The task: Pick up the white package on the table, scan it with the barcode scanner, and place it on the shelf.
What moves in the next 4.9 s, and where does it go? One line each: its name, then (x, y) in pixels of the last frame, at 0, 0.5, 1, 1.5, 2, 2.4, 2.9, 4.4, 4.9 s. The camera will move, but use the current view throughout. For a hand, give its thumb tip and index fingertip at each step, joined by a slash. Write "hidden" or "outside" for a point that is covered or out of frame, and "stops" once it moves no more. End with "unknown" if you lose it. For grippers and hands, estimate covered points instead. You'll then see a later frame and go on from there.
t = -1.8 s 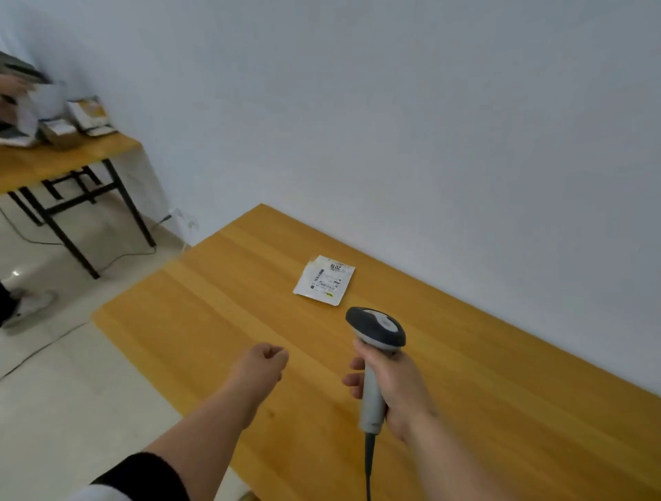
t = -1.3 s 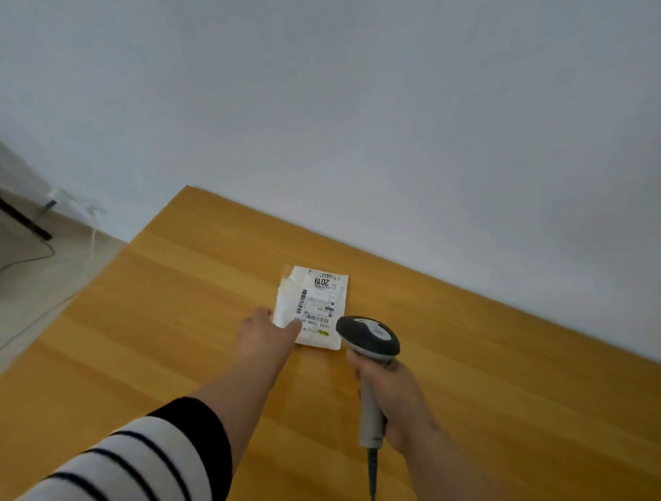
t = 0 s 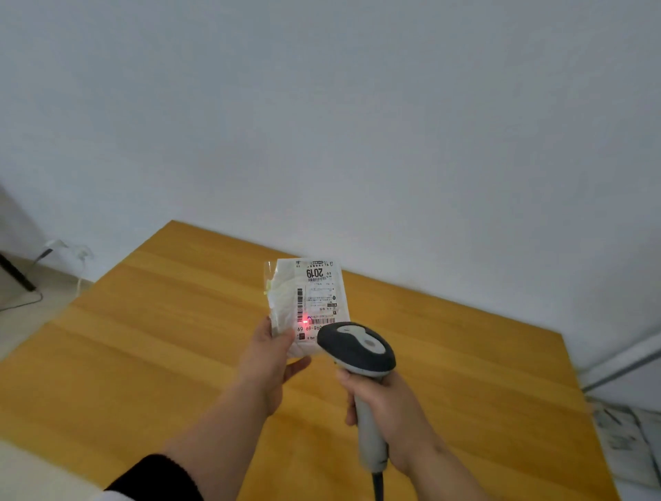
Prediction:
white plastic mailer package: (308, 304) (317, 338) outside outside outside outside outside outside outside
gray and black barcode scanner: (364, 380) (392, 452) outside hidden hidden hidden outside outside outside
left hand: (295, 329)/(294, 311) (298, 368)/(298, 346) outside/(356, 486) outside outside outside outside outside outside
right hand: (330, 371)/(336, 378) (353, 444)/(361, 458) outside unknown

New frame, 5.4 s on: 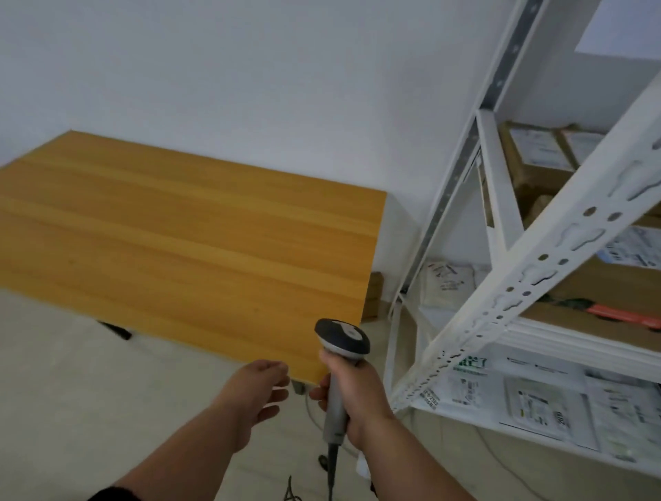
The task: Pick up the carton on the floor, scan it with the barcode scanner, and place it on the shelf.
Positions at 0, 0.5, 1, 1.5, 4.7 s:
gray and black barcode scanner: (340, 369) (374, 319) (370, 285) (372, 278) (394, 290)
left hand: (285, 362)/(286, 368) (330, 298)/(327, 300) (338, 271)/(339, 270) (336, 246)/(336, 242) (368, 269)/(368, 273)
right hand: (320, 353)/(319, 363) (359, 302)/(358, 313) (355, 272)/(361, 275) (354, 268)/(356, 272) (378, 281)/(381, 290)

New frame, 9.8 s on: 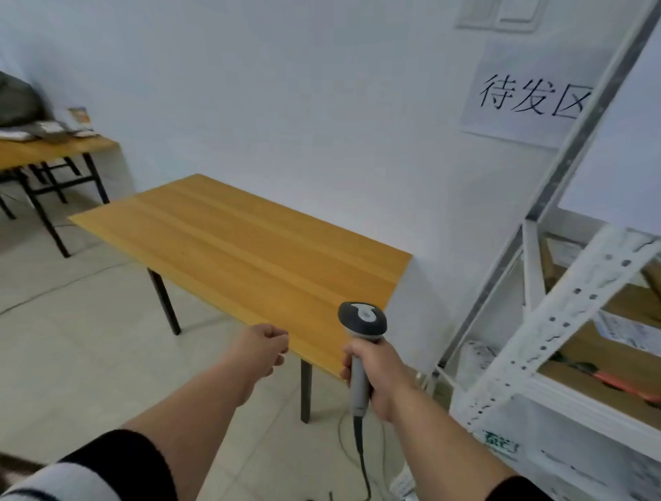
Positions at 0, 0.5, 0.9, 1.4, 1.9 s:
gray and black barcode scanner: (362, 346) (299, 281) (304, 267) (309, 275) (310, 286)
left hand: (284, 335)/(289, 337) (235, 263)/(239, 269) (256, 245)/(258, 249) (279, 257)/(279, 261) (286, 262)/(285, 268)
right hand: (343, 351)/(346, 352) (287, 279)/(294, 279) (294, 258)/(301, 263) (304, 266)/(306, 272) (307, 276)/(312, 288)

